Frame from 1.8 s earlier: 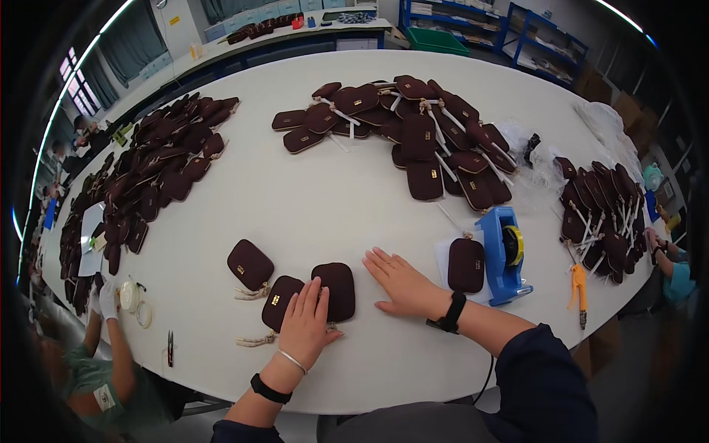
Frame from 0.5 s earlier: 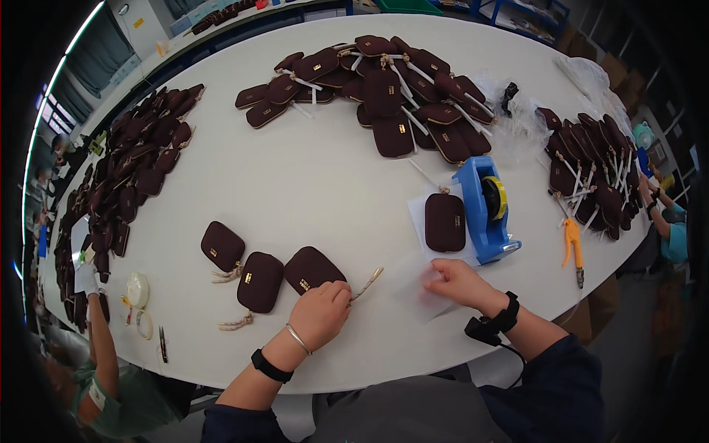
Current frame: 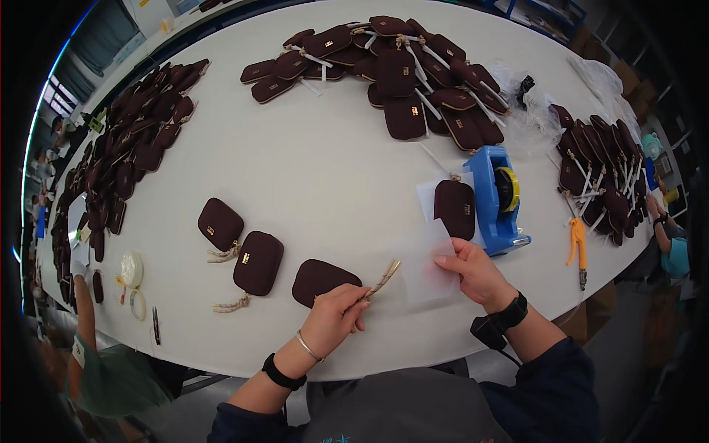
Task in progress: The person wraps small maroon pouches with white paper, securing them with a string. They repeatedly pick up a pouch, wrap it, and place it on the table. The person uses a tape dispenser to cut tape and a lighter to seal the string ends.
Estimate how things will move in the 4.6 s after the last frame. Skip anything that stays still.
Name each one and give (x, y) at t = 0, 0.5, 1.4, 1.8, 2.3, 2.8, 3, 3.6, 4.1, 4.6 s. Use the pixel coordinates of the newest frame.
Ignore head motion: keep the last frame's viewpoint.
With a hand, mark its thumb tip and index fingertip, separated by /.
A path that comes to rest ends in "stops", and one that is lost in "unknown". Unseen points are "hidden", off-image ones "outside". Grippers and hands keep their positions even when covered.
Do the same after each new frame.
white tissue paper sheet: (428, 265) (409, 295) (400, 301) (397, 314) (401, 320) (395, 316) (392, 313) (380, 297) (379, 305) (386, 316)
left hand: (365, 304)/(372, 293) (372, 307)/(379, 297) (373, 305)/(372, 307) (363, 310)/(374, 307) (361, 317)/(372, 303) (351, 317)/(357, 301) (349, 314)/(355, 298) (345, 303)/(351, 284) (355, 305)/(353, 282) (365, 305)/(363, 292)
right hand: (439, 257)/(429, 247) (420, 284)/(410, 277) (407, 293)/(400, 291) (421, 276)/(412, 285) (398, 303)/(394, 304) (402, 304)/(394, 295) (408, 298)/(396, 286) (410, 287)/(393, 273) (395, 296)/(387, 286) (396, 305)/(390, 298)

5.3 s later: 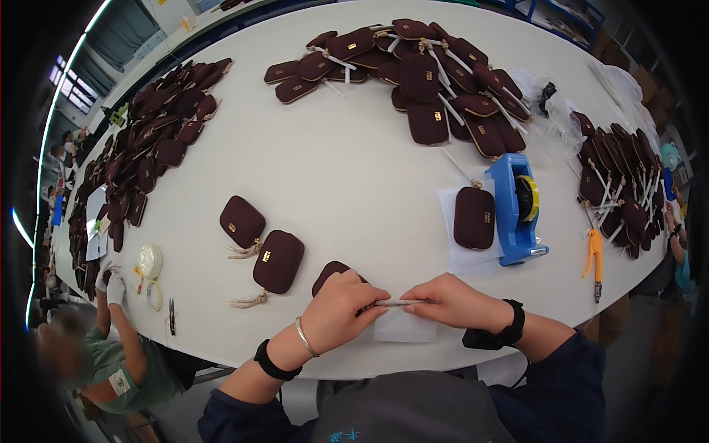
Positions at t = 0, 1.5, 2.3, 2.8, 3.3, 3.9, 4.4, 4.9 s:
maroon pouch with cord pull: (332, 276) (329, 287) hidden hidden hidden hidden (370, 308) (373, 331)
white tissue paper sheet: (403, 320) (415, 298) (408, 299) (408, 309) (407, 316) (407, 331) stops
left hand: (384, 311)/(386, 298) (393, 297)/(395, 294) (382, 303)/(387, 293) (375, 321)/(382, 311) (382, 329)/(387, 320) (370, 336)/(382, 321) (357, 340)/(369, 325) (359, 337)/(368, 332)
right hand: (409, 310)/(401, 304) (419, 295)/(409, 294) (423, 289)/(422, 289) (443, 284)/(446, 280) (420, 304)/(411, 296) (417, 326)/(408, 319) (418, 332)/(410, 327) (418, 333)/(424, 323)

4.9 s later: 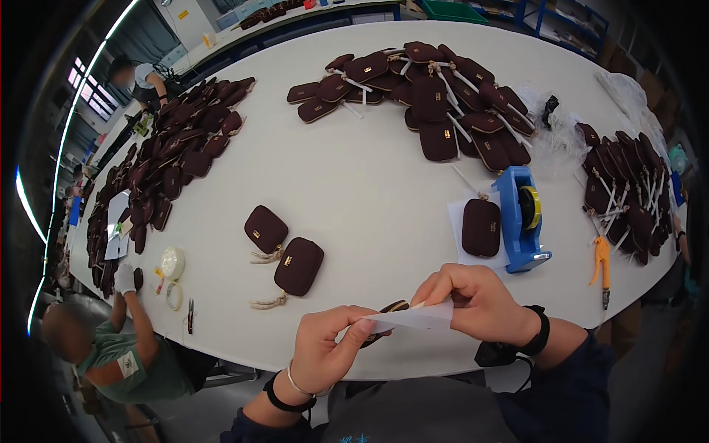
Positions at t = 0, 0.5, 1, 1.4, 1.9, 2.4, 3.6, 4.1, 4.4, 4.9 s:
maroon pouch with cord pull: (385, 319) (363, 325) (358, 319) (376, 306) (368, 313) (379, 343) (380, 329) stops
white tissue paper sheet: (412, 319) (404, 309) (403, 314) (400, 319) (394, 323) (405, 327) (402, 331) (411, 322) (412, 316) (416, 315)
left hand: (373, 323)/(381, 320) (386, 328)/(380, 320) (381, 327)/(380, 320) (383, 333)/(379, 327) (377, 338)/(375, 333) (375, 340)/(379, 329) (383, 341)/(387, 330) (390, 330)/(389, 328) (394, 326)/(393, 323) (398, 324)/(398, 321)
right hand: (426, 321)/(430, 311) (425, 307)/(432, 304) (414, 313)/(423, 314) (418, 322)/(419, 321) (419, 326)/(428, 326) (417, 326)/(415, 321) (427, 327)/(431, 324) (553, 252)/(551, 251) (543, 250)/(542, 253) (548, 255)/(549, 261)

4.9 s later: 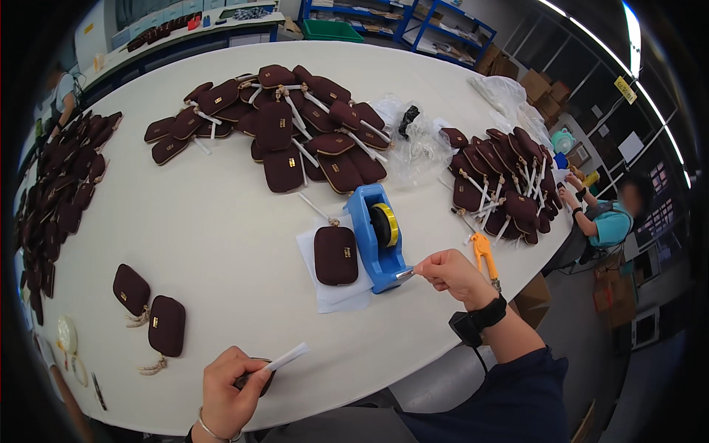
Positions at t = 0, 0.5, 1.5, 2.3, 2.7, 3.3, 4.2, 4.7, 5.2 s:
maroon pouch with cord pull: (257, 375) (251, 377) hidden hidden (252, 216) (242, 188) stops
maroon pouch with cord pull: (166, 326) (166, 326) (166, 326) (166, 326) (167, 325) (167, 324) (181, 326) (181, 327) (218, 362)
maroon pouch with wrapped pull: (335, 256) (335, 256) (335, 256) (335, 256) (335, 256) (335, 256) (312, 249) (302, 228) (303, 228)
white tissue paper sheet: (287, 358) (292, 353) (332, 359) (321, 343) (231, 163) (221, 167) stops
piece of clear tape: (408, 271) (390, 320) (315, 360) hidden hidden hidden hidden hidden hidden
left hand: (267, 374)/(266, 370) (271, 371)/(271, 368) (303, 374)/(300, 374) (288, 359)/(284, 348) (233, 174)/(222, 155) (171, 327)/(151, 310) (200, 352)/(170, 314) (200, 351)/(171, 313) (234, 388)/(217, 346)
right hand: (417, 268)/(420, 273) (394, 314)/(392, 317) (319, 346)/(316, 336) (325, 359)/(318, 352) (363, 334)/(359, 326) (340, 295)/(334, 261) (305, 275)/(311, 225) (306, 219)/(325, 199) (330, 289)/(324, 274)

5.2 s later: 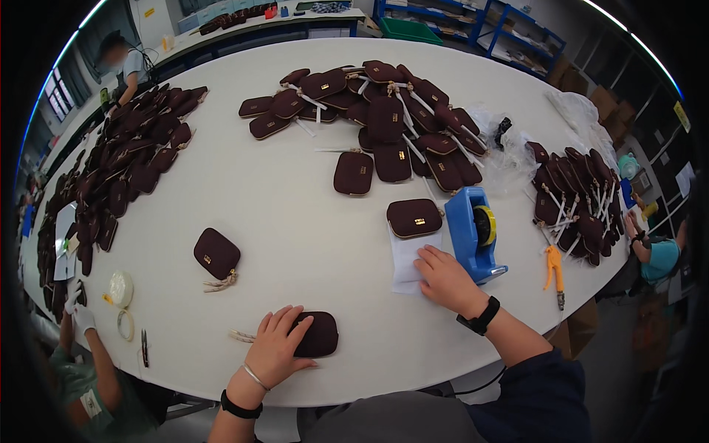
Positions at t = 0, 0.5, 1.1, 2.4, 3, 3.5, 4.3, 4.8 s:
maroon pouch with cord pull: (310, 334) (303, 335) (304, 333) (316, 367) (335, 370) (346, 364) (339, 366) (335, 384)
white tissue paper sheet: (412, 269) (416, 266) (418, 266) (388, 290) (383, 296) (397, 302) (382, 307) (383, 312)
left hand: (312, 362)/(308, 319) (264, 339)/(252, 323) (269, 326)/(266, 330) (296, 336)/(302, 325) (328, 343)/(335, 330) (331, 338)/(341, 326) (341, 335)/(348, 324) (361, 332)/(362, 323)
right hand: (425, 278)/(422, 263) (437, 262)/(432, 253) (408, 319)/(415, 295) (389, 288)/(389, 287) (395, 284)/(382, 284) (402, 289)/(392, 288) (396, 297)/(387, 297) (395, 316)/(388, 300)

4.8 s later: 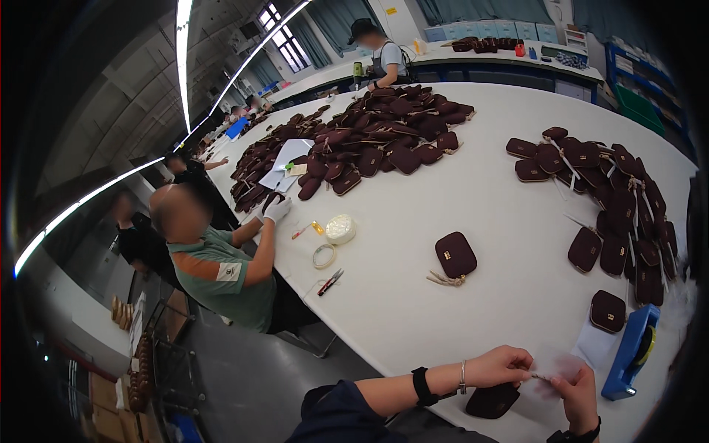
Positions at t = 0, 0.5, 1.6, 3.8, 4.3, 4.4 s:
maroon pouch with cord pull: (492, 399) (499, 395) (509, 398) (496, 392) stops
white tissue paper sheet: (551, 371) (543, 385) (538, 398) (536, 396) (538, 390) (540, 388)
left hand: (526, 377)/(530, 371) (523, 372)/(526, 371) (513, 382)/(524, 379) (529, 379)/(530, 378) stops
right hand: (556, 379)/(559, 365) (553, 382)/(550, 377) (544, 392)/(546, 389) (560, 378)/(556, 371) (551, 392)/(555, 382) (548, 391)/(555, 381)

